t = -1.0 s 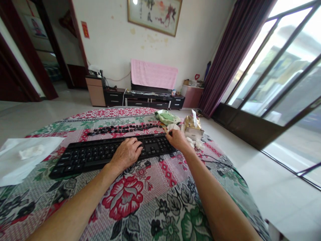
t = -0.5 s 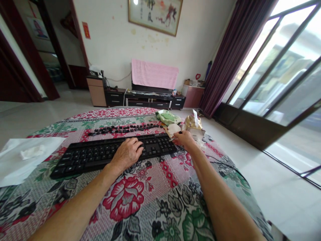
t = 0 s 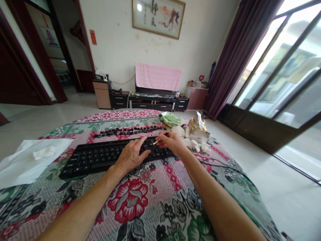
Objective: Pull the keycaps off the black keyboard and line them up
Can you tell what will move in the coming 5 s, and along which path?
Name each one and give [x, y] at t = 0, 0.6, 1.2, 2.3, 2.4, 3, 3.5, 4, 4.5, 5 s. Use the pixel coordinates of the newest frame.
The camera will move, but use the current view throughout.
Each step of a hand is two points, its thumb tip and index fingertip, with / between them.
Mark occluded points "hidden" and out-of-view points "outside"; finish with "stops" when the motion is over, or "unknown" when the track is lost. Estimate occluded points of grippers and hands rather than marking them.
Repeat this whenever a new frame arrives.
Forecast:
thin cotton swab: [156, 142] [154, 142] [151, 134] [167, 126] [166, 126] hidden hidden hidden hidden hidden
left hand: [148, 151]/[147, 137] [149, 150]/[150, 144] [147, 151]/[149, 139] [144, 149]/[148, 143] [145, 149]/[148, 144] [145, 149]/[148, 144] [136, 143]/[138, 139] [136, 144]/[137, 142] [136, 144]/[137, 142] [137, 145]/[136, 147]
right hand: [158, 135]/[158, 138] [159, 137]/[157, 135] [147, 146]/[148, 146] [167, 133]/[168, 132] stops

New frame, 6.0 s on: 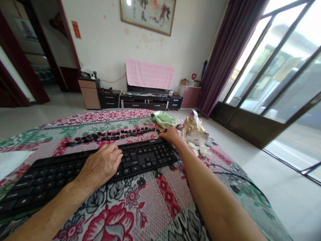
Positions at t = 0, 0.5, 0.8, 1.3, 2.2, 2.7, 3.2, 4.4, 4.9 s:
right hand: [161, 135]/[162, 135] [161, 135]/[162, 135] [161, 135]/[162, 135] [161, 135]/[162, 135] [161, 135]/[163, 135] [160, 135]/[163, 135] [160, 135]/[163, 135] [167, 132]/[166, 134] [164, 138]/[163, 142]

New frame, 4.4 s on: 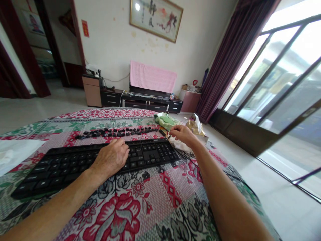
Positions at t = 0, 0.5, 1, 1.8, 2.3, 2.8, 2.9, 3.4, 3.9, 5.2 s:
right hand: [171, 132]/[169, 134] [167, 138]/[167, 141] [167, 137]/[167, 140] [168, 139]/[167, 141] [167, 141]/[166, 143] [167, 140]/[166, 143] [167, 139]/[168, 142] [167, 137]/[168, 140] stops

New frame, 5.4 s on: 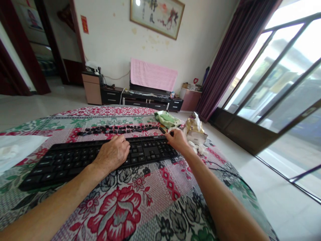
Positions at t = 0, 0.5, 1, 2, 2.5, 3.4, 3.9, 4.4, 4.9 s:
thin cotton swab: [167, 130] [166, 129] [162, 126] [160, 128] [162, 123] hidden hidden hidden hidden
black keycap: [172, 134] [174, 133] [169, 130] [163, 135] [164, 127] hidden hidden hidden hidden
left hand: [129, 146]/[127, 150] [128, 146]/[126, 150] [129, 146]/[127, 150] [147, 139]/[151, 138] [144, 138]/[149, 132] [127, 128]/[130, 127] [122, 125]/[124, 125] [117, 125]/[120, 124] [118, 125]/[121, 125]

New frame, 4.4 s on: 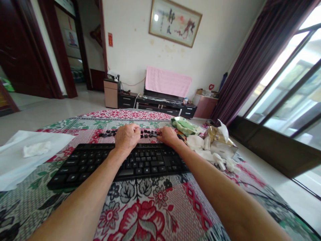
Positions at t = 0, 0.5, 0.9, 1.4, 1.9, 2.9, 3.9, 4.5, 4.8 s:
left hand: [137, 129]/[139, 129] [138, 129]/[140, 129] [146, 135]/[148, 135] [153, 141]/[154, 142] stops
right hand: [159, 137]/[158, 136] [175, 126]/[175, 127] [189, 122]/[183, 127] [189, 130]/[189, 129] [189, 130]/[184, 131] [180, 134]/[177, 133] [178, 135]/[179, 135] [176, 136]/[176, 137] [173, 134]/[172, 134]

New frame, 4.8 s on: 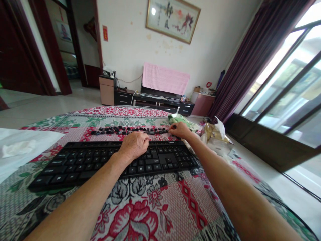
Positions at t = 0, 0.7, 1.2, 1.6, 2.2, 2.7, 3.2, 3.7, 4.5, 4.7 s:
thin cotton swab: hidden hidden hidden hidden hidden hidden hidden hidden [145, 115] [175, 105]
left hand: [147, 139]/[149, 141] [147, 139]/[149, 140] [135, 127]/[138, 128] [129, 123]/[130, 122] [113, 115]/[116, 113] [102, 111]/[105, 109] [103, 112]/[106, 110] [103, 111]/[107, 110] [115, 114]/[118, 113] [129, 121]/[132, 122]
right hand: [169, 131]/[169, 131] [161, 133]/[159, 131] [156, 132]/[155, 129] [154, 132]/[151, 130] [147, 133]/[145, 132] [143, 133]/[141, 132] [143, 132]/[141, 131] [138, 133]/[137, 132] [143, 120]/[143, 124] [172, 110]/[165, 115]

